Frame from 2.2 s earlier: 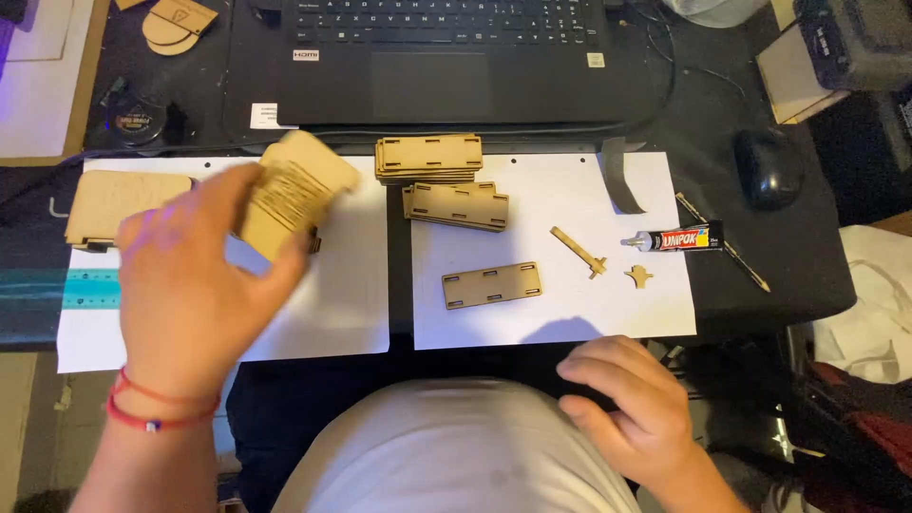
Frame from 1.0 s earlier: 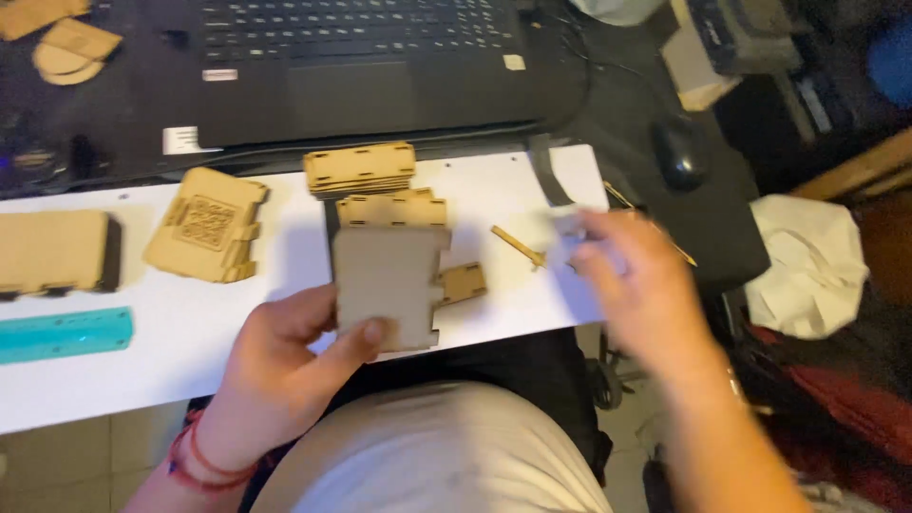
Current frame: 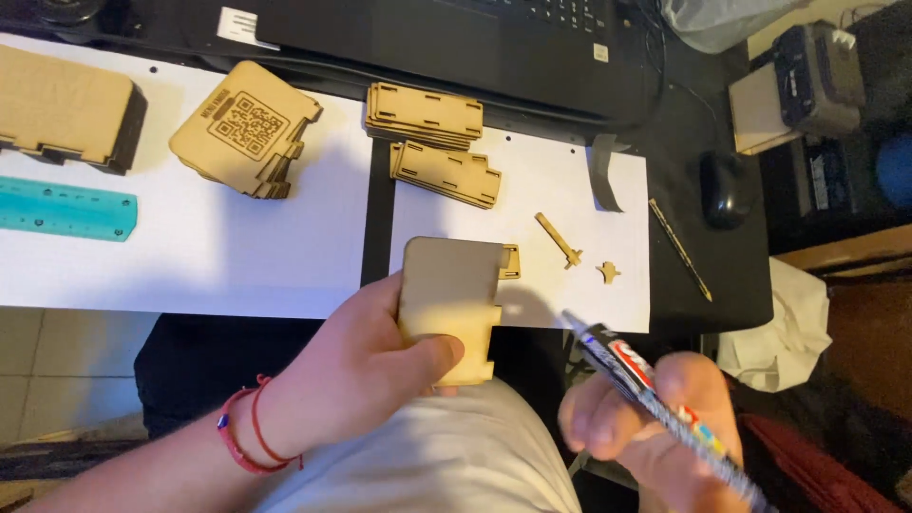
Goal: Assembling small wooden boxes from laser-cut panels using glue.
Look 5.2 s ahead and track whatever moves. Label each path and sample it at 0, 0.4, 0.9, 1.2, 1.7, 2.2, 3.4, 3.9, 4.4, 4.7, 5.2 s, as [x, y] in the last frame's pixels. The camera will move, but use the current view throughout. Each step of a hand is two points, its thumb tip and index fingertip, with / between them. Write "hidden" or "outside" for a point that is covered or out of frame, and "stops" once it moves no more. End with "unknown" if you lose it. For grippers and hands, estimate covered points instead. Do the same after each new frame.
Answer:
wooden panel with QR code: [450, 311] [464, 322] [464, 329] [463, 326] [463, 327] [459, 329] [455, 334] [453, 336] [455, 343] [457, 348] [459, 353]
glue tube: [658, 399] [623, 402] [595, 386] [600, 384] [594, 386] [609, 395] [597, 403] [596, 414] [648, 367] [628, 344] [639, 360]
left hand: [456, 346]/[467, 324] [450, 366]/[464, 357] [447, 370]/[454, 365] [449, 368]/[457, 363] [444, 367]/[455, 371] [436, 375]/[479, 368] [437, 373]/[478, 362] [445, 373]/[475, 359] [444, 384]/[495, 360] [444, 388]/[466, 380] [440, 396]/[467, 389]
right hand: [725, 511]/[660, 402] [642, 424]/[652, 391] [555, 394]/[563, 351] [580, 390]/[564, 344] [573, 399]/[559, 345] [595, 411]/[574, 362] [579, 432]/[559, 370] [573, 440]/[558, 375] [622, 377]/[607, 321] [603, 349]/[588, 303] [611, 376]/[592, 323]

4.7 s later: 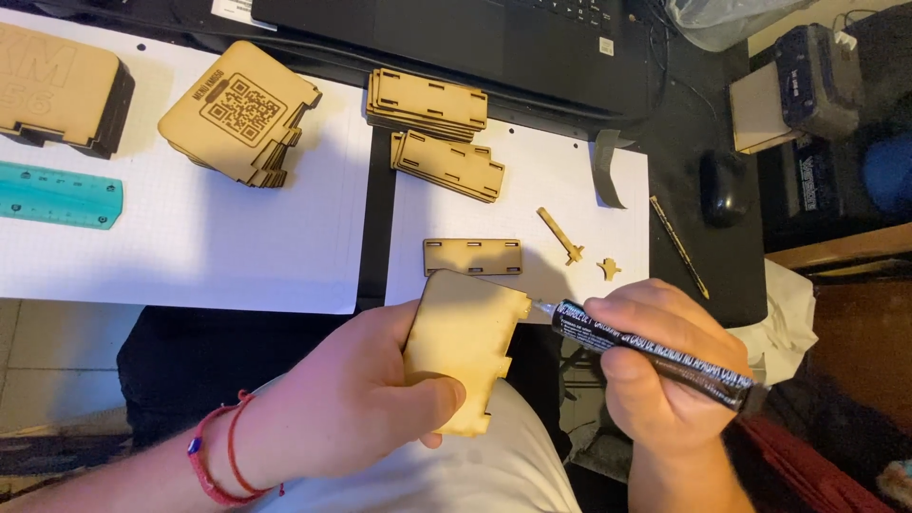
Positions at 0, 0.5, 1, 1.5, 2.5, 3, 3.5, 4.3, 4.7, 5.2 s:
wooden panel with QR code: [462, 352] [463, 357] [462, 362] [460, 363] [454, 335] [454, 338] [451, 336] [453, 334] [475, 373] [464, 394]
glue tube: [648, 353] [660, 371] [655, 354] [674, 365] [568, 473] [598, 463] [574, 470] [621, 430] [753, 418] [704, 470]
left hand: [448, 394]/[470, 385] [445, 401]/[471, 393] [444, 404]/[466, 395] [445, 404]/[456, 402] [439, 365]/[453, 372] [441, 367]/[467, 368] [437, 366]/[447, 375] [440, 361]/[460, 370] [448, 368]/[473, 350] [432, 379]/[475, 369]
right hand: [614, 355]/[596, 306] [623, 383]/[601, 328] [612, 352]/[598, 307] [642, 366]/[620, 322] [539, 495]/[531, 433] [563, 480]/[551, 413] [537, 497]/[523, 431] [579, 445]/[572, 381] [776, 448]/[724, 379] [662, 495]/[628, 414]

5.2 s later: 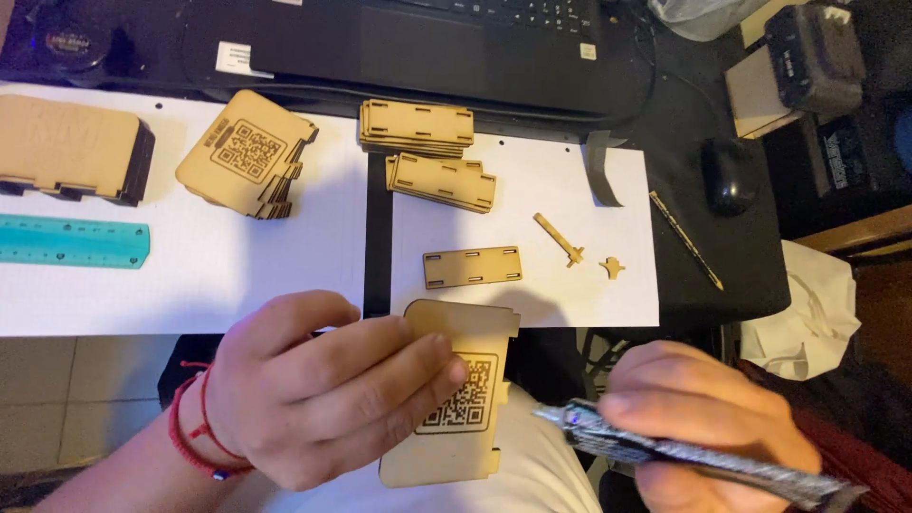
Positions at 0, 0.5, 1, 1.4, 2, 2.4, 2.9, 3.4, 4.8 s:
wooden panel with QR code: [449, 392] [447, 393] [443, 398] [443, 398] [447, 411] stops
glue tube: [691, 456] [649, 437] [637, 444] [638, 437] [691, 413] [666, 398] [660, 381] [650, 374] [690, 381]
left hand: [418, 378]/[459, 367] [431, 366]/[458, 367] [429, 371]/[454, 372] [424, 369]/[456, 370] [428, 382]/[459, 384] [426, 386]/[456, 388] [429, 389]/[457, 390] [429, 387]/[460, 389] [425, 388]/[453, 385]
right hand: [651, 482]/[617, 405] [610, 456]/[582, 389] [593, 466]/[579, 396] [591, 457]/[576, 393] [655, 430]/[623, 360] [630, 414]/[601, 351] [625, 393]/[601, 339] [612, 381]/[593, 336] [667, 392]/[636, 335]

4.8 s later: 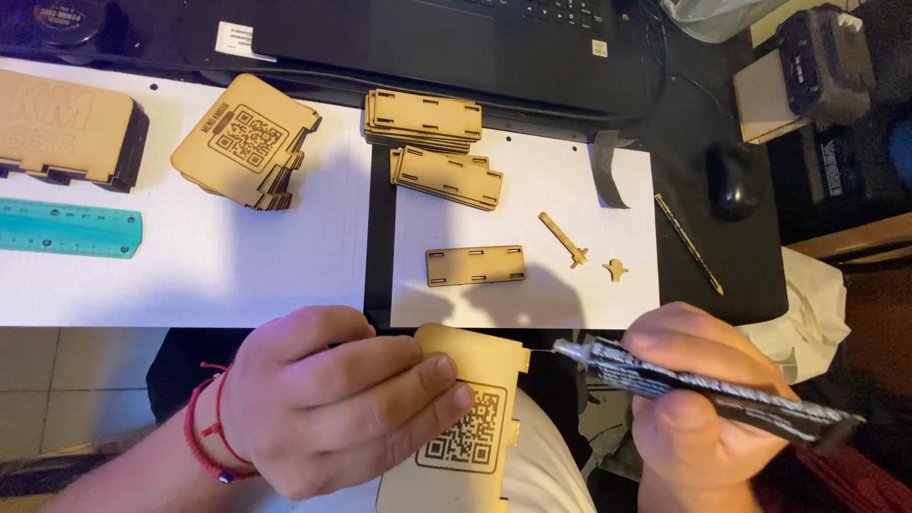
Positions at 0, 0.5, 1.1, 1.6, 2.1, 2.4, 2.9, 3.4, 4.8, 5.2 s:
wooden panel with QR code: [453, 423] [450, 351] [448, 312] [455, 325] [459, 331] [476, 354] [449, 370] stops
glue tube: [704, 392] [683, 442] [631, 446] [658, 413] [659, 417] [742, 386] [667, 463] [636, 457] [645, 460] [641, 430]
left hand: [435, 394]/[464, 391] [424, 356]/[459, 330] [447, 345]/[433, 355] [456, 357]/[418, 374] [452, 360]/[411, 376] [462, 362]/[465, 346] [413, 349]/[454, 337] [419, 344]/[451, 335] [422, 347]/[452, 337] [428, 346]/[452, 335]
right hand: [682, 403]/[648, 343] [655, 459]/[626, 385] [582, 460]/[568, 394] [621, 425]/[605, 358] [622, 434]/[602, 360] [726, 401]/[688, 329] [636, 492]/[594, 428] [599, 484]/[563, 419] [597, 483]/[565, 427] [598, 442]/[572, 389]

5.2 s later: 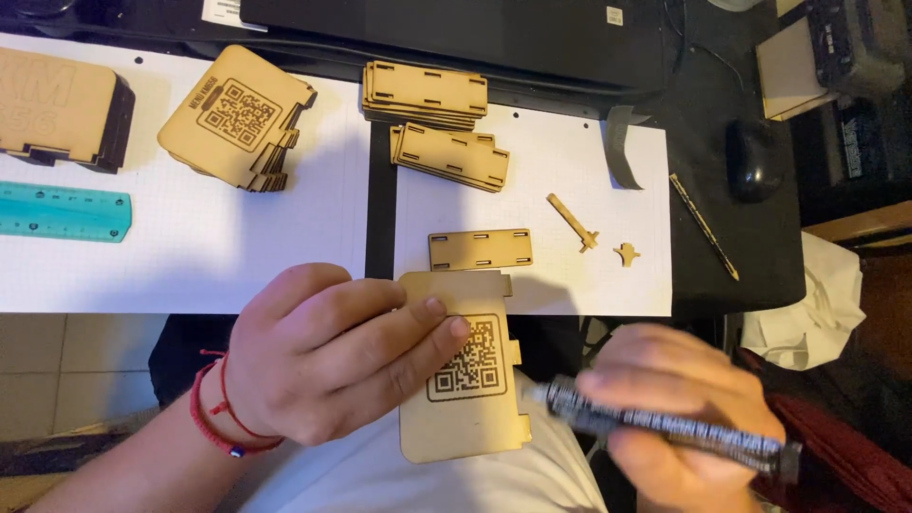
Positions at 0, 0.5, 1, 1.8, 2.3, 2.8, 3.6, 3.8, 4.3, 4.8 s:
wooden panel with QR code: [459, 363] [443, 325] [452, 319] [425, 303] [404, 274] [427, 264] [497, 226] [487, 225] stops
glue tube: [660, 426] [769, 376] [805, 335] [710, 305] [695, 257] [672, 258] stops
left hand: [433, 337]/[459, 325] [406, 308]/[434, 288] [413, 302]/[440, 284] [378, 284]/[417, 269] [311, 262]/[393, 244] [359, 256]/[416, 236] [461, 223]/[480, 200] [450, 227]/[473, 203] [431, 235]/[464, 212] [433, 232]/[461, 214]
right hand: [615, 440]/[586, 383] [770, 387]/[760, 338] [814, 354]/[830, 330] [697, 365]/[708, 362] [699, 284]/[678, 236] [686, 289]/[664, 234] [547, 226]/[548, 213] [537, 224]/[534, 210] [527, 225]/[526, 217] [524, 227]/[520, 217]

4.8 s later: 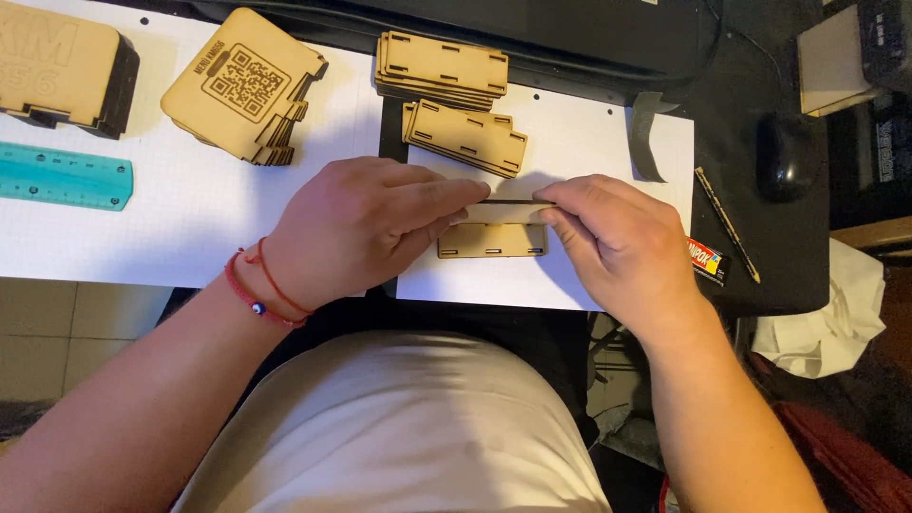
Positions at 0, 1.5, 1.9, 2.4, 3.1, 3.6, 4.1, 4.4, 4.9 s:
wooden panel with QR code: [500, 211] [504, 210] [506, 214] [502, 211] [499, 208] [480, 205] [477, 207] [479, 207] [512, 215]
slotted wooden base strip: [492, 241] [492, 241] [492, 241] [492, 241] [487, 241] [474, 241] [474, 235] [472, 232] [487, 238]
left hand: [448, 211]/[478, 193] [454, 215]/[493, 195] [449, 218]/[494, 201] [430, 219]/[493, 194] [429, 203]/[486, 190] [432, 201]/[481, 189] [459, 260]/[465, 219] [443, 248]/[458, 240] [442, 277]/[475, 249]
right hand: [544, 211]/[540, 199] [542, 212]/[541, 203] [541, 216]/[539, 209] [545, 216]/[539, 201] [540, 221]/[537, 207] [478, 215]/[502, 208] [476, 214]/[507, 213] [481, 217]/[509, 216] [509, 240]/[519, 149]

